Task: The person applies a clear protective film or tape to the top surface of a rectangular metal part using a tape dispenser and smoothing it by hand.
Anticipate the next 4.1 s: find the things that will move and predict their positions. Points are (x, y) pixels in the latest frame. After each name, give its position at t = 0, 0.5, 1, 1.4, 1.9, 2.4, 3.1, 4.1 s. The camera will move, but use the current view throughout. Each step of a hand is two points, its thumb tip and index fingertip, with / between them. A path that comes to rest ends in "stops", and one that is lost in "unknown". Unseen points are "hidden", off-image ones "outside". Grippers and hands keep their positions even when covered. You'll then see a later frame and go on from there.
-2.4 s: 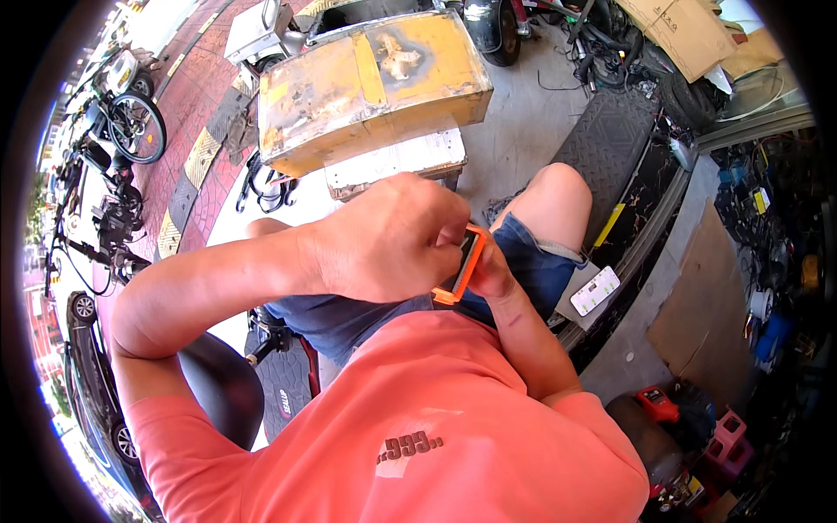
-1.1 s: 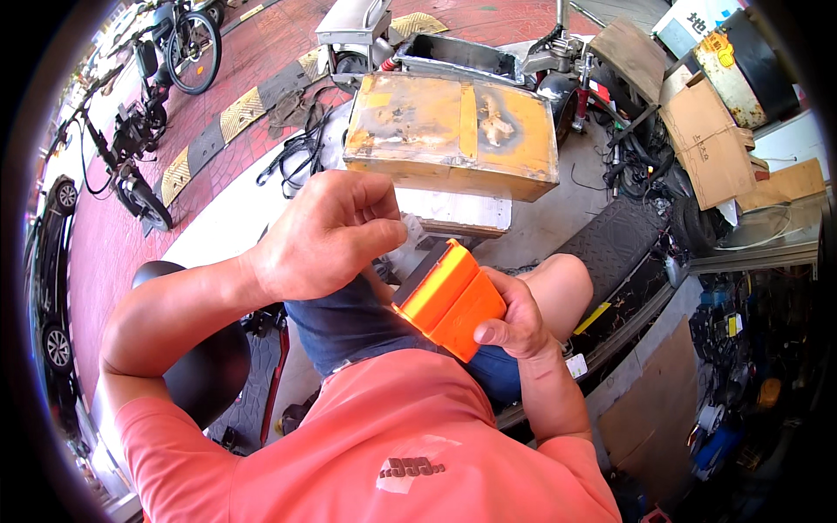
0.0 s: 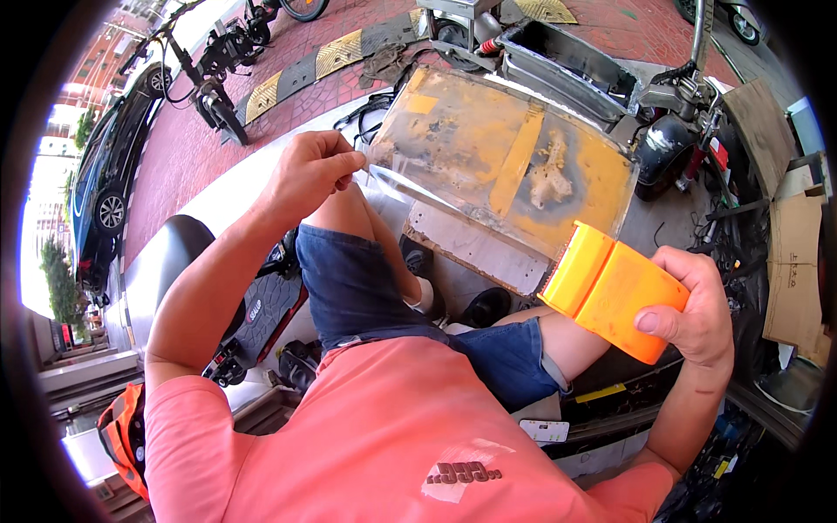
orange tape dispenser: (612, 292) (647, 325) (643, 320) (643, 318) (635, 315) (630, 315) (630, 312) (634, 308)
strip of clear tape: (451, 212) (468, 217) (471, 217) (473, 216) (489, 225) (488, 226) (471, 221) (475, 214)
left hand: (362, 154)/(351, 169) (363, 161)/(355, 174) (360, 163)/(344, 170) (361, 165)/(345, 170) (359, 160)/(341, 177) (357, 160)/(341, 175) (369, 165)/(350, 179) (382, 154)/(356, 151)
right hand: (637, 317)/(643, 292) (672, 353)/(668, 322) (670, 346)/(664, 317) (670, 344)/(666, 317) (657, 339)/(651, 309) (651, 335)/(648, 313) (656, 329)/(650, 314) (658, 325)/(658, 311)

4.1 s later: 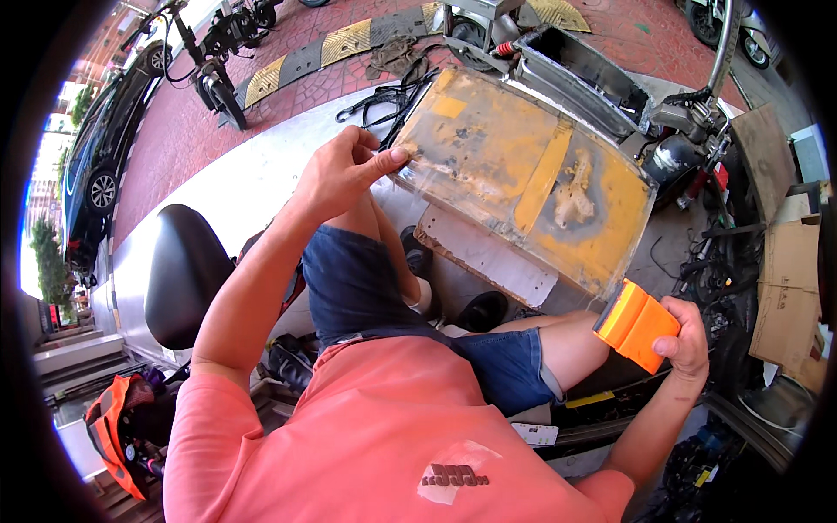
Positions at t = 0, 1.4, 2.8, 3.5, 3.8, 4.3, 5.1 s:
strip of clear tape: (494, 225) (504, 244) (519, 242) (519, 237) (522, 242) (528, 245) (524, 251)
left hand: (399, 153)/(370, 146) (488, 290)/(507, 208) (567, 327)/(618, 277) (542, 315)/(615, 281) (550, 329)/(626, 294) (554, 335)/(619, 285) (566, 320)/(617, 277)
right hand: (660, 345)/(658, 329) (657, 339)/(651, 324) (644, 334)/(637, 322) (653, 339)/(642, 326) (649, 334)/(642, 325) (655, 337)/(658, 335) (659, 330)/(665, 337)

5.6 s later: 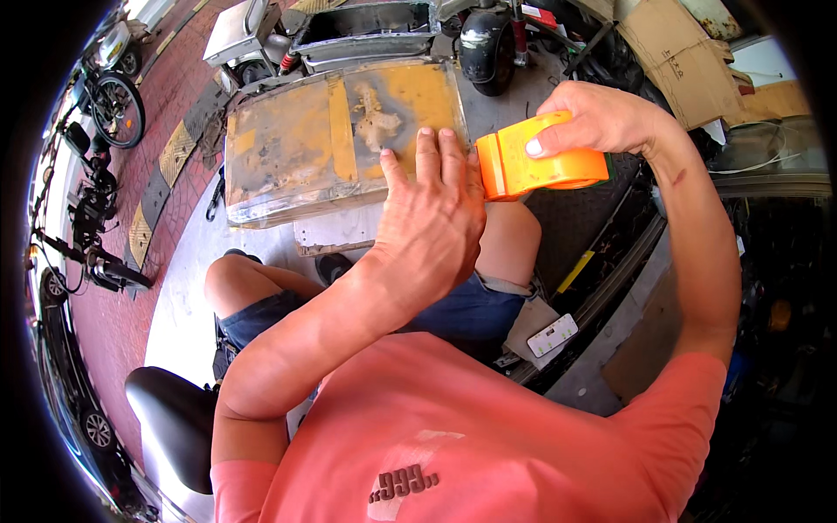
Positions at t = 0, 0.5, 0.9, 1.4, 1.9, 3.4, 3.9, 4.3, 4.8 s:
orange tape dispenser: (539, 157) (540, 159) (602, 131) (533, 267) (535, 275) hidden hidden hidden hidden
strip of clear tape: (348, 196) (347, 206) (343, 209) (343, 209) (343, 209) (315, 210) (303, 214) stops
left hand: (462, 213)/(466, 147) (457, 226)/(465, 154) (459, 213)/(463, 173) (456, 213)/(464, 169) (388, 270)/(398, 254) (267, 222)/(290, 218) (256, 222)/(275, 218) stops
right hand: (534, 150)/(563, 157) (525, 147)/(545, 159) (610, 120)/(601, 128) (550, 265)/(535, 258) (547, 277)/(533, 275) (369, 194)/(359, 204) (314, 200)/(308, 211) (308, 207)/(307, 211) (309, 207)/(309, 208)

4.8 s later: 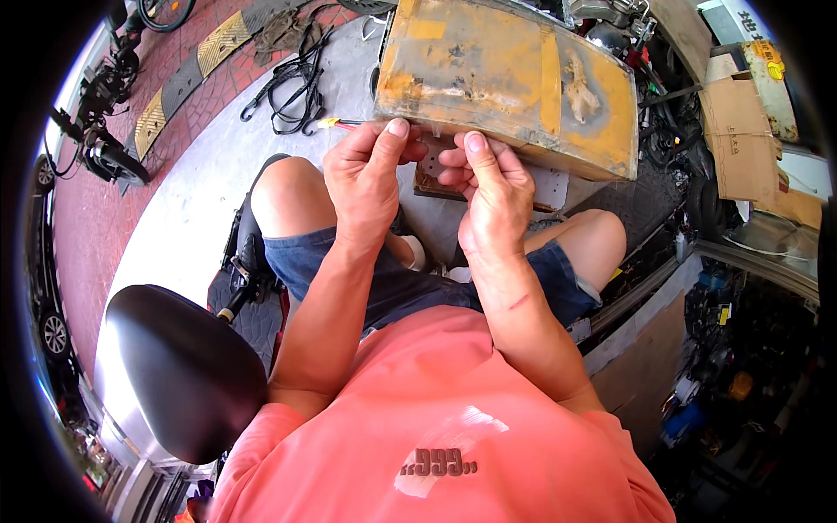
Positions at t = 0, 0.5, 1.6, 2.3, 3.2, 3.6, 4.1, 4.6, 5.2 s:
strip of clear tape: (506, 139) (505, 125) (502, 121) (504, 118) (503, 132) stops
left hand: (399, 121)/(416, 129) (402, 100)/(411, 117) (421, 99)/(384, 21) (419, 100)/(376, 27) (500, 137)/(549, 87) (500, 130)/(552, 89) unknown
right hand: (476, 134)/(461, 134) (465, 113)/(453, 120) (459, 112)/(443, 125) (462, 110)/(446, 115) (484, 124)/(447, 121) (471, 142)/(444, 125) (518, 157)/(510, 147) (604, 189)/(603, 184) (609, 178)/(608, 184)

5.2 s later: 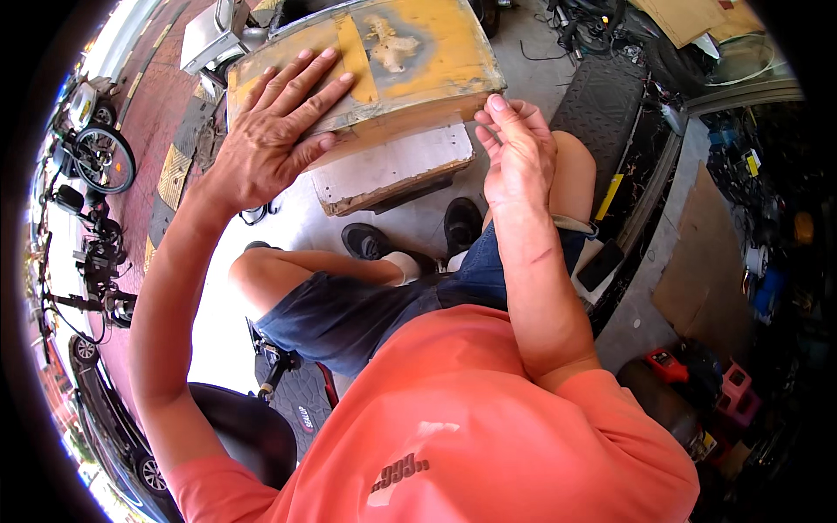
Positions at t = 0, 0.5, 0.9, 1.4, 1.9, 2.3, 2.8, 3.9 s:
strip of clear tape: (379, 120) (377, 122) (377, 121) (381, 123) (368, 111) (383, 111) (370, 124) (361, 125)
left hand: (339, 138)/(347, 73) (354, 129)/(348, 67) (361, 131)/(353, 67) (405, 119)/(411, 44) (404, 111)/(407, 35) (434, 109)/(418, 35) (466, 104)/(425, 35) (493, 90)/(437, 32)
right hand: (494, 97)/(502, 102) (495, 98)/(504, 103) (490, 98)/(502, 103) (489, 103)/(503, 105) (473, 94)/(485, 96) (474, 99)/(486, 101) (481, 98)/(491, 100) (520, 101)/(519, 81)

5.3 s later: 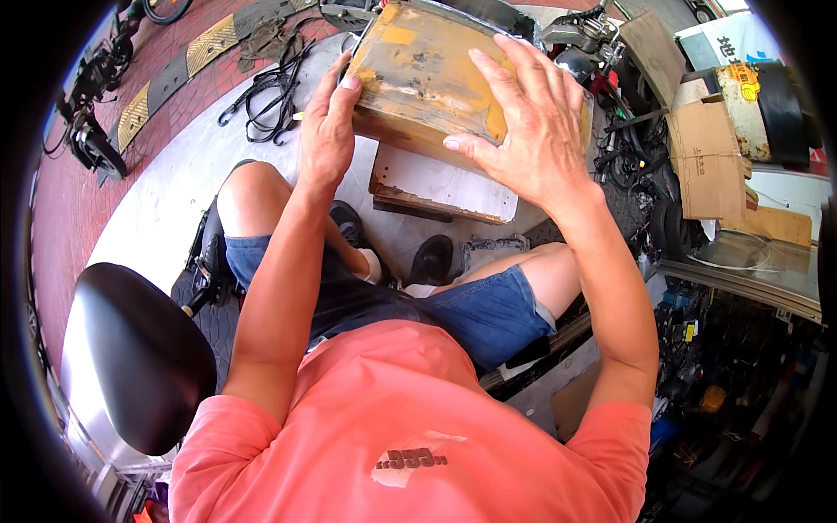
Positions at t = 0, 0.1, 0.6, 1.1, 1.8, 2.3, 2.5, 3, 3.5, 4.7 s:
orange tape dispenser: (548, 310) (548, 310) (548, 310) (548, 310) (548, 310) (548, 310) (548, 310) (548, 310) (548, 310) (653, 291)
left hand: (352, 75)/(353, 53) (356, 76)/(353, 54) (365, 80)/(360, 60) (317, 76)/(363, 67) (356, 93)/(351, 65) (366, 85)/(328, 53) (438, 106)/(354, 21) (212, 14)/(214, 32) (230, 24)/(232, 21) (591, 255)/(584, 262)
right hand: (458, 142)/(478, 59) (444, 136)/(449, 59) (403, 122)/(390, 47) (341, 107)/(335, 27) (542, 192)/(609, 138) (614, 286)/(624, 284) (579, 321)/(587, 320) (574, 358)/(568, 358) (518, 319)/(525, 326) (642, 308)/(654, 254)

